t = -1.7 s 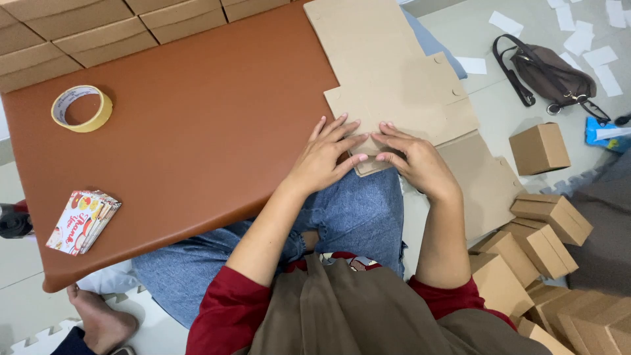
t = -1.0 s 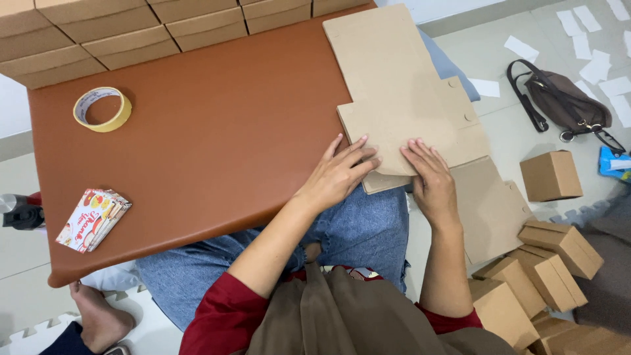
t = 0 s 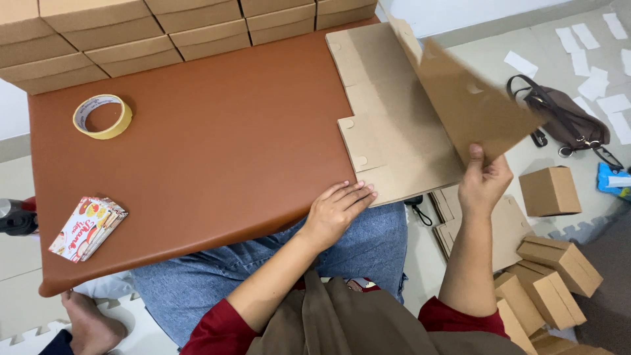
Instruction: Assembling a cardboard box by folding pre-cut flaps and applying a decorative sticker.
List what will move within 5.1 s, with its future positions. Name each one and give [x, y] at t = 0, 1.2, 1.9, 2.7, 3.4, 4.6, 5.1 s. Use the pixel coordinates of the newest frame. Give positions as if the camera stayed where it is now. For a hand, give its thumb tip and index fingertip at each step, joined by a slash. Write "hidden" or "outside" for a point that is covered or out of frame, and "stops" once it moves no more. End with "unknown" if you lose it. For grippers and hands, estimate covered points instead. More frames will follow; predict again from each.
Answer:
pre-cut cardboard box blank: [465, 99] [214, 162] [224, 149] [217, 146] [227, 152] [221, 171] [231, 169]
left hand: [366, 206]/[374, 197] [200, 242]/[191, 232] [201, 205]/[183, 195] [184, 210]/[194, 189] [231, 245]/[207, 193] [240, 202]/[208, 175] [190, 155]/[161, 131]
right hand: [477, 145]/[472, 141] [307, 219]/[292, 203] [302, 194]/[291, 180] [190, 261]/[189, 219] [276, 226]/[275, 175] [262, 207]/[258, 181] [265, 206]/[258, 181]

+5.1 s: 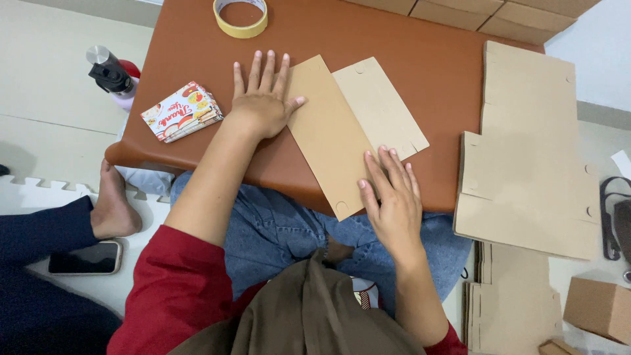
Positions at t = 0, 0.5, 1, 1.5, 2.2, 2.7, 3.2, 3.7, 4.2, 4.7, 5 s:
pre-cut cardboard box blank: [345, 128] [342, 125] [346, 130] [347, 131] [345, 128] [342, 124] [370, 125] [344, 134] [325, 129] [323, 133] [318, 132]
left hand: [304, 95]/[286, 58] [344, 180]/[336, 136] [339, 144]/[333, 108] [342, 145]/[347, 113] [343, 146]/[348, 115] [350, 156]/[361, 136] [339, 167]/[329, 151] [319, 184]/[312, 127] [313, 190]/[320, 147] [312, 189]/[320, 147] [307, 168]/[319, 146]
right hand: [363, 182]/[367, 154] [336, 212]/[357, 167] [318, 217]/[324, 187] [385, 173]/[410, 149] [371, 100]/[385, 84] [370, 182]/[389, 157] [423, 161]/[425, 167] [415, 140]/[410, 136] [319, 197]/[329, 154] [347, 106]/[358, 83] [333, 139]/[355, 102]

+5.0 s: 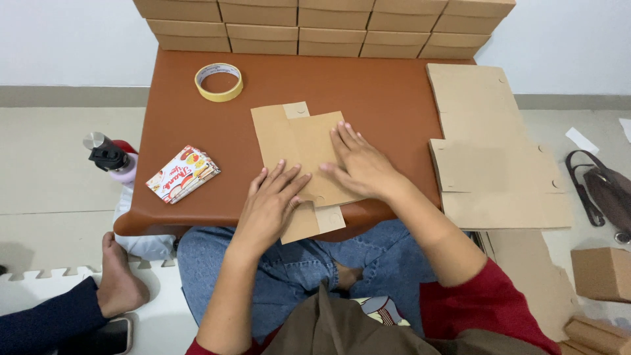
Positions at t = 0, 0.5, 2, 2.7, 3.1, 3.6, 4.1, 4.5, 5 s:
pre-cut cardboard box blank: [308, 166] [311, 165] [340, 110] [341, 127] [335, 129] [335, 123] [335, 124] [329, 123] [329, 126]
left hand: [305, 198]/[311, 177] [308, 194]/[313, 176] [307, 173]/[316, 170] [355, 221]/[353, 185] [358, 206]/[353, 190] [368, 189]/[364, 159] [368, 190]/[364, 159] [369, 189]/[361, 155] [369, 192]/[359, 163]
right hand: [322, 168]/[333, 134] [348, 201]/[348, 189] [417, 169]/[411, 166] [362, 231]/[360, 204] [380, 199]/[367, 177] [374, 181]/[398, 145] [369, 175]/[397, 124] [373, 187]/[361, 164] [360, 137]/[373, 109]

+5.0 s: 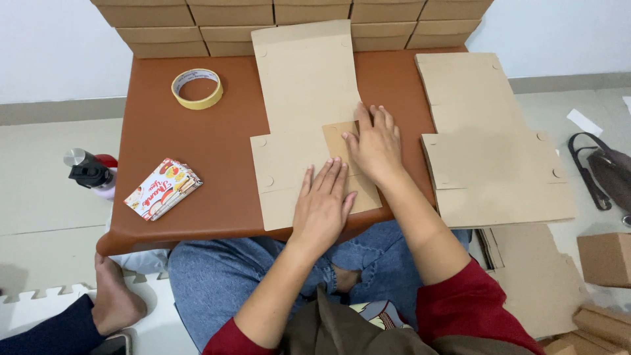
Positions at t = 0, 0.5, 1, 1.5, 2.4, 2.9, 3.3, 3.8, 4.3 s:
pre-cut cardboard box blank: [314, 128] [310, 126] [311, 128] [312, 123] [320, 127] [318, 127] [321, 125] stops
left hand: [357, 195]/[346, 165] [358, 194]/[346, 167] [357, 195]/[345, 163] [297, 219]/[257, 197] [339, 242]/[317, 204] [332, 220]/[323, 189] [324, 204]/[269, 171] [330, 203]/[327, 169] [314, 153]/[308, 123]
right hand: [347, 137]/[360, 107] [339, 135]/[338, 114] [338, 140]/[339, 118] [354, 192]/[349, 166] [355, 193]/[351, 167] [344, 204]/[341, 170] [338, 214]/[341, 173] [339, 214]/[339, 170] [332, 221]/[330, 178]

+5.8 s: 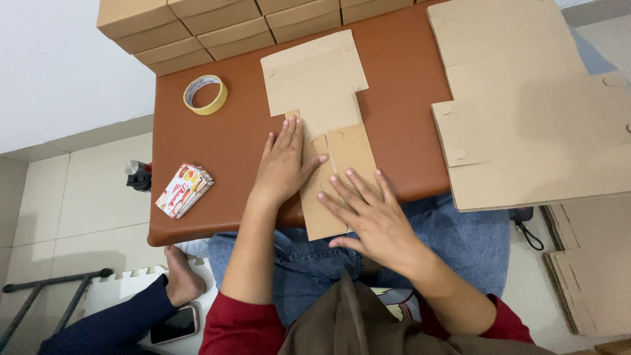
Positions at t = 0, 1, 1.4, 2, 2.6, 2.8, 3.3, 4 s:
pre-cut cardboard box blank: [325, 130] [338, 129] [336, 128] [335, 128] [334, 132] stops
left hand: [329, 157]/[301, 123] [349, 129]/[350, 91] [348, 128]/[353, 101] [346, 125]/[350, 100] [346, 127]/[350, 102] [346, 127]/[351, 100] [334, 116]/[326, 94] [316, 114]/[295, 89]
right hand: [328, 246]/[318, 197] [360, 89]/[370, 69] [350, 83]/[363, 53] [347, 55]/[334, 45] [339, 53]/[333, 30] [338, 57]/[332, 35] [341, 70]/[342, 57] [338, 83]/[343, 62]

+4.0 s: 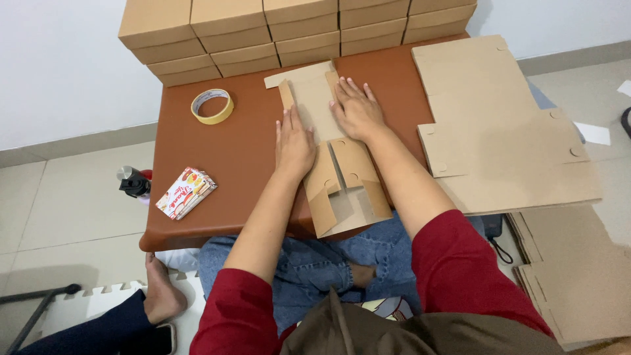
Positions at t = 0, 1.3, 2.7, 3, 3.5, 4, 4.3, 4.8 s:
pre-cut cardboard box blank: [329, 148] [330, 148] [324, 144] [306, 138] [249, 152] [284, 157] [282, 158] [277, 155]
left hand: [312, 129]/[294, 106] [285, 106]/[281, 74] [259, 76]/[254, 65] [224, 81]/[219, 66] [152, 184]/[128, 156] [198, 207]/[176, 182] [336, 175]/[327, 136] [349, 187]/[349, 189]
right hand: [332, 104]/[336, 86] [330, 105]/[338, 83] [344, 87]/[339, 85] [327, 89]/[330, 75] [370, 154]/[365, 131] [390, 175]/[395, 173] [390, 171]/[396, 170] [367, 170]/[370, 168]

